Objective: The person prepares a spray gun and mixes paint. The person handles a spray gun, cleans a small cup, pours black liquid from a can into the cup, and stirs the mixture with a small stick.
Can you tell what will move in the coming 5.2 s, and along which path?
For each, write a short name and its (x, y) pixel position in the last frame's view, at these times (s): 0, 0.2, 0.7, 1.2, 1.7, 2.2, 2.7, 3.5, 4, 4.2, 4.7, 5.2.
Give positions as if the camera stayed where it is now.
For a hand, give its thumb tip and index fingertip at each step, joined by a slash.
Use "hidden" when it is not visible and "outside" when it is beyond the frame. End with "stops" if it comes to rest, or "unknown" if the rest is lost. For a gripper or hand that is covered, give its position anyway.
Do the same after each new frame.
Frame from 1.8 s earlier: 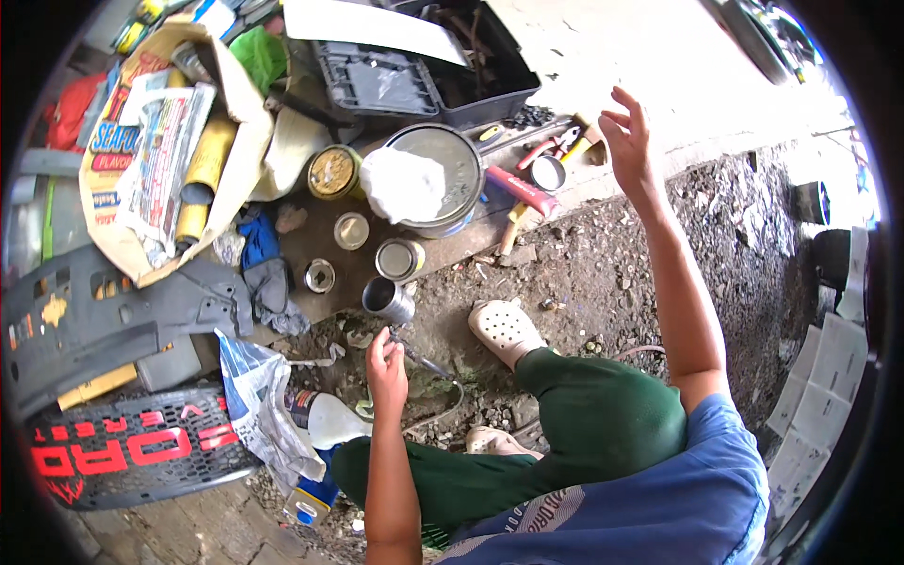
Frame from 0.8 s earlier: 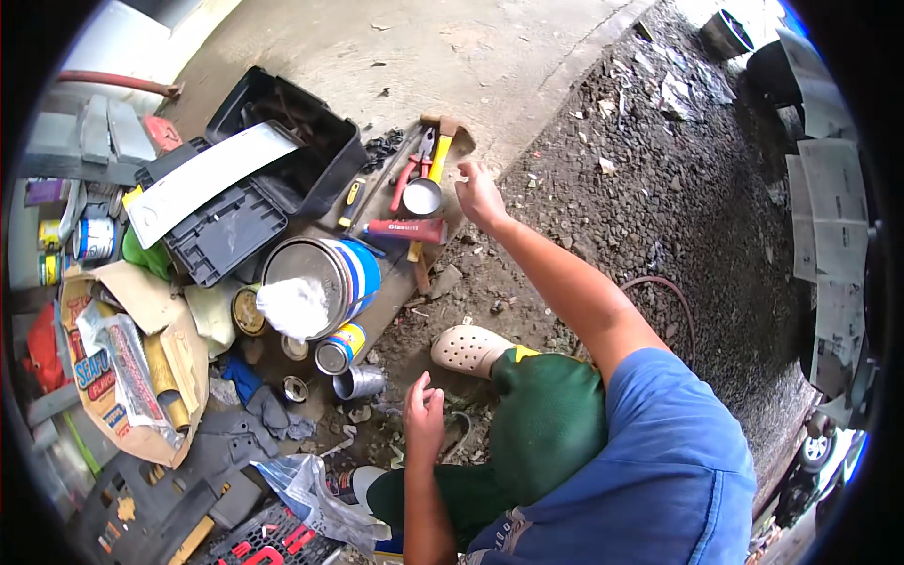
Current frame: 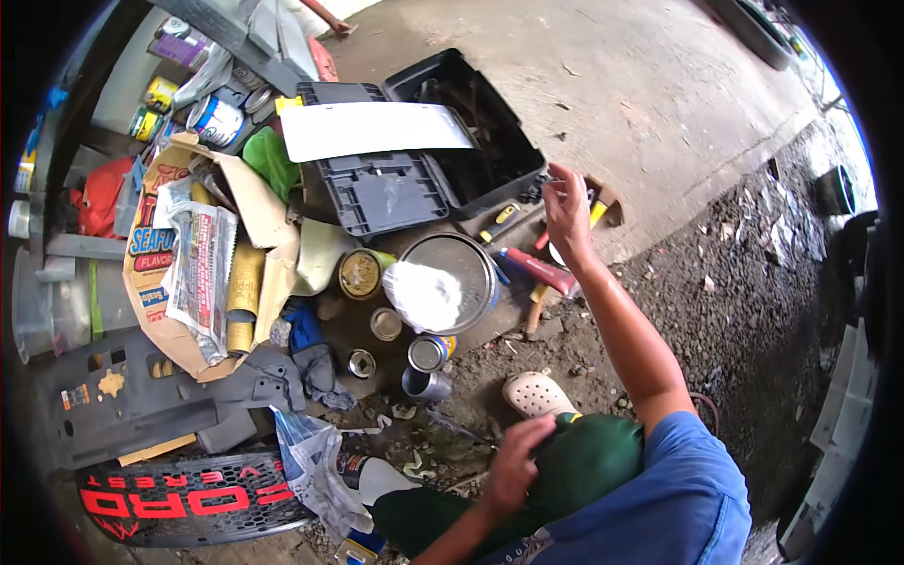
white license plate: (376, 129) (376, 129) (376, 129) (376, 129) (376, 129) (376, 129) (376, 129) (364, 88) (541, 52) (546, 52) (557, 58) (526, 70)
left hand: (531, 461)/(543, 419) (517, 466)/(528, 410) (491, 421)/(507, 387) (478, 371)/(466, 348) (419, 281)/(403, 250) (432, 289)/(410, 251) (443, 288)/(419, 256) (449, 291)/(413, 256) (452, 293)/(415, 257) unknown
right hand: (547, 187)/(551, 167) (530, 154)/(534, 138) (546, 101)/(538, 87) (714, 127)/(684, 86) (646, 152)/(636, 140) (653, 151)/(639, 134) (463, 225)/(457, 198) (444, 121)/(445, 113) (524, 65)/(524, 64) (529, 75)/(536, 79) (546, 84)/(556, 98) (516, 90)/(528, 106)

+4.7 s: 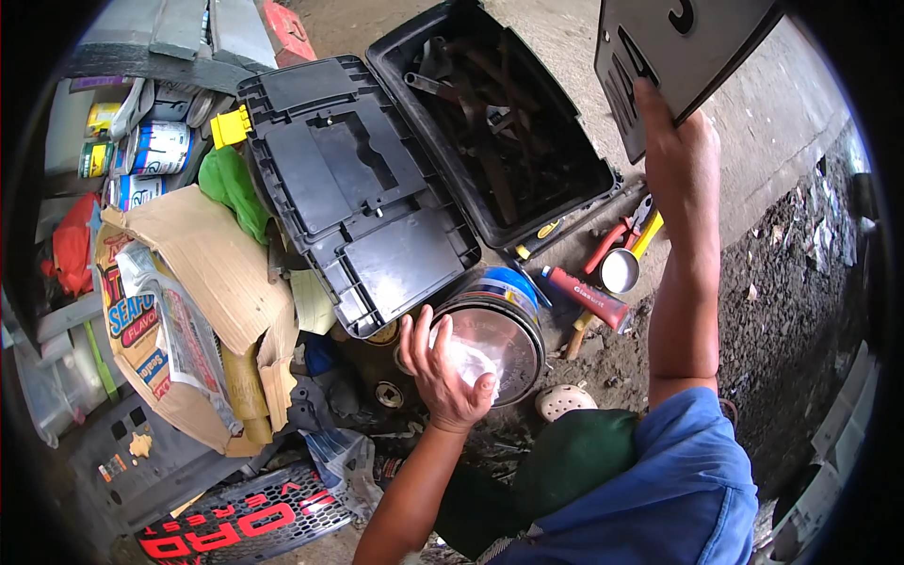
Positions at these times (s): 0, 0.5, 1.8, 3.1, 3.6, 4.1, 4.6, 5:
white license plate: (671, 49) (617, 55) (451, 137) stops
blue-handled screwdriver: hidden hidden hidden (604, 435) (554, 462) (584, 427) (601, 417) (604, 411)
small blue and yellow can: (461, 404) (461, 404) (461, 404) (461, 404) (461, 404) (461, 404) (360, 405) (355, 345)
right hand: (644, 83)/(645, 96) (599, 89)/(607, 107) (560, 167)/(559, 165) (611, 441)/(603, 404) (544, 470)/(547, 460) (525, 453)/(534, 440) (545, 440)/(554, 429) (546, 436)/(553, 425)

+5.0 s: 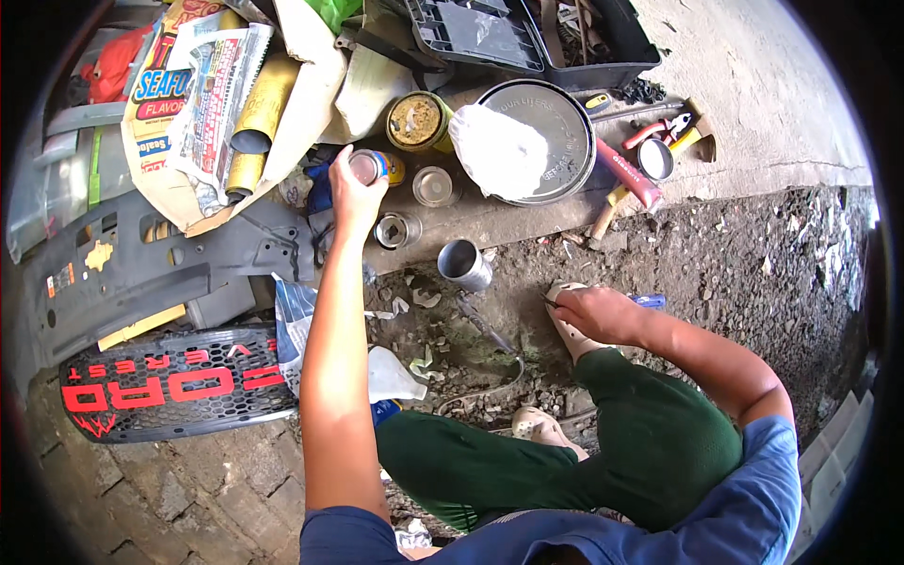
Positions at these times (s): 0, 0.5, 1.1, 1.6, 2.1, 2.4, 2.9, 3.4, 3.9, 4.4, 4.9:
blue-handled screwdriver: (627, 301) (625, 297) (624, 300) (613, 297) (599, 282) (571, 272) (558, 265) (562, 290) (558, 265) (573, 260) (602, 266)
small metal can of black paint: (397, 230) (397, 230) (397, 230) (395, 228) (511, 233) (513, 228) stops
small round paint-stained lid: (391, 230) (391, 230) (391, 230) (389, 225) (504, 236) (508, 229) stops
left hand: (385, 177)/(348, 145) (383, 177)/(363, 140) (386, 165)/(346, 133) (408, 230)/(373, 209) (505, 251)/(482, 205) (510, 251)/(498, 200) (514, 248)/(496, 207) (509, 250)/(495, 207) (510, 249)/(495, 207) (509, 248)/(496, 207) (521, 244)/(501, 203)
right hand: (559, 317)/(567, 311) (558, 310)/(567, 305) (561, 311)/(568, 304) (554, 311)/(554, 295) (553, 273)/(557, 270) (542, 270)/(539, 263) (524, 252)/(531, 255) (515, 249)/(525, 251) (524, 251)/(529, 250) (521, 250)/(529, 248) (536, 266)/(547, 259)

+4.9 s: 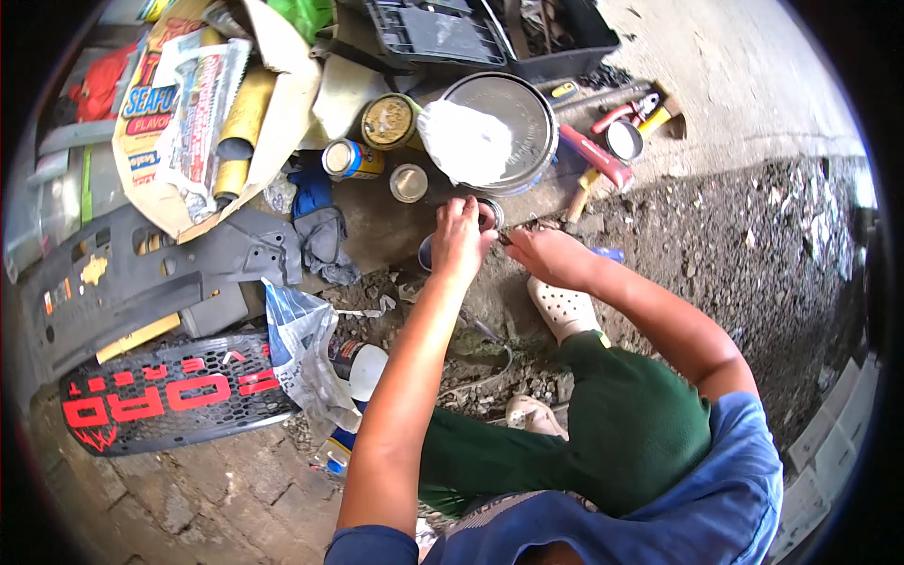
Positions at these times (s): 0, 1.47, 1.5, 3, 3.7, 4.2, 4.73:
blue-handled screwdriver: (576, 250) (364, 220) stops
small metal can of black paint: (484, 215) (481, 219) (481, 218) (474, 221) (494, 227) (559, 239) (551, 231)
small round paint-stained lid: (482, 216) (478, 219) (478, 218) (438, 218) (454, 234) (475, 256) (373, 263)
left hand: (493, 235)/(472, 197) (461, 229)/(444, 203) (476, 231)/(457, 202) (418, 222)/(425, 222) (434, 239)/(444, 237) (440, 265)/(453, 259) (360, 281)/(367, 270)
right hand: (507, 253)/(518, 246) (530, 266)/(525, 241) (530, 262)/(526, 237) (496, 252)/(501, 211) (497, 251)/(508, 202) (556, 265)/(573, 211) (551, 259)/(565, 202)

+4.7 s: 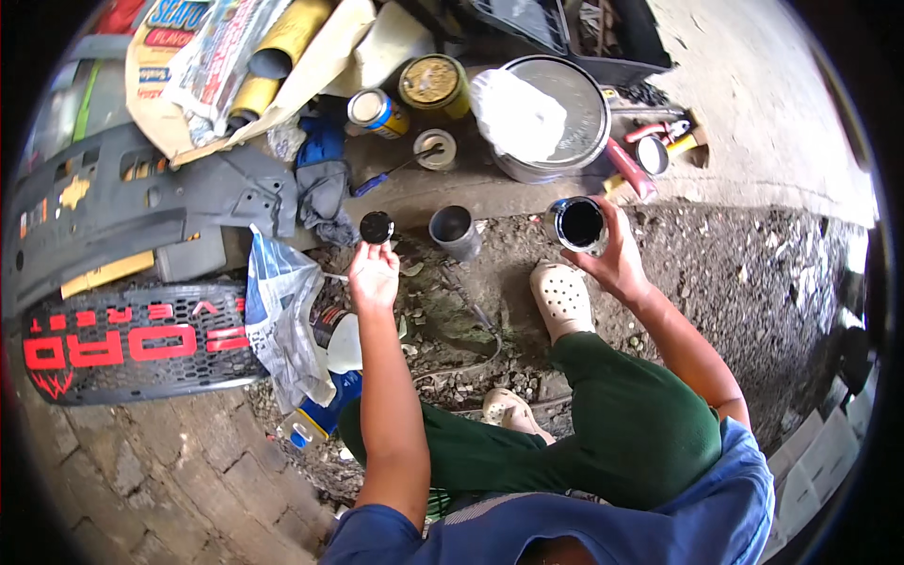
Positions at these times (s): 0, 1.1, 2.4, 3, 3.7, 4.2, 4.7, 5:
small metal can of black paint: (576, 225) (496, 199) stops
small round paint-stained lid: (376, 227) (385, 207) stops
white straining cloth: (518, 114) (518, 114) (446, 231) (453, 227) (462, 236) (475, 278) (479, 288) (482, 290)
spray gun with metal cup: (455, 233) (455, 233) (455, 233) (454, 244) (454, 250) (463, 292) (465, 303) (465, 307)
left hand: (359, 243)/(368, 233) (417, 211)/(404, 199) (419, 227)/(396, 209) (455, 222)/(432, 201) (485, 256)/(446, 216) (505, 302)/(460, 257) (506, 327)/(466, 263) (508, 329)/(470, 260)
right hand: (568, 253)/(593, 200) (497, 223)/(520, 180) (477, 248)/(476, 237) (474, 257)/(470, 234) (499, 270)/(493, 249) (496, 300)/(485, 274) (508, 307)/(499, 289) (509, 305)/(503, 294)

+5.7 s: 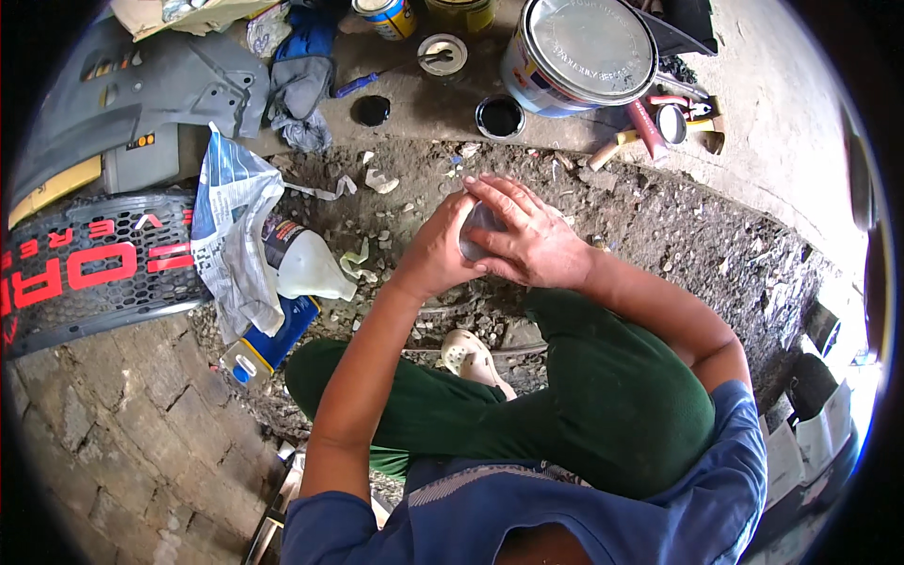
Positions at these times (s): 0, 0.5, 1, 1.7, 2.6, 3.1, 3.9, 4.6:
small metal can of black paint: (499, 117) (499, 117) (499, 117) (499, 117) (499, 117) (499, 117) (470, 155) (388, 168)
white straining cloth: (480, 230) (488, 234) (492, 235) (483, 236) (487, 230) (441, 238) (315, 245) (352, 212)
spray gun with metal cup: (477, 237) (486, 241) (489, 243) (482, 244) (486, 238) (436, 246) (310, 256) (336, 235)
left hand: (495, 263)/(476, 187) (502, 265)/(488, 195) (506, 271)/(480, 187) (500, 264)/(482, 196) (495, 260)/(483, 187) (446, 263)/(407, 199) (347, 256)/(270, 223) (387, 235)/(299, 185)
right hand: (484, 270)/(478, 236) (492, 235)/(502, 197) (496, 210)/(495, 195) (498, 282)/(482, 236) (501, 279)/(476, 229) (488, 155)/(531, 111) (466, 198)/(471, 112) (418, 277)/(321, 116)

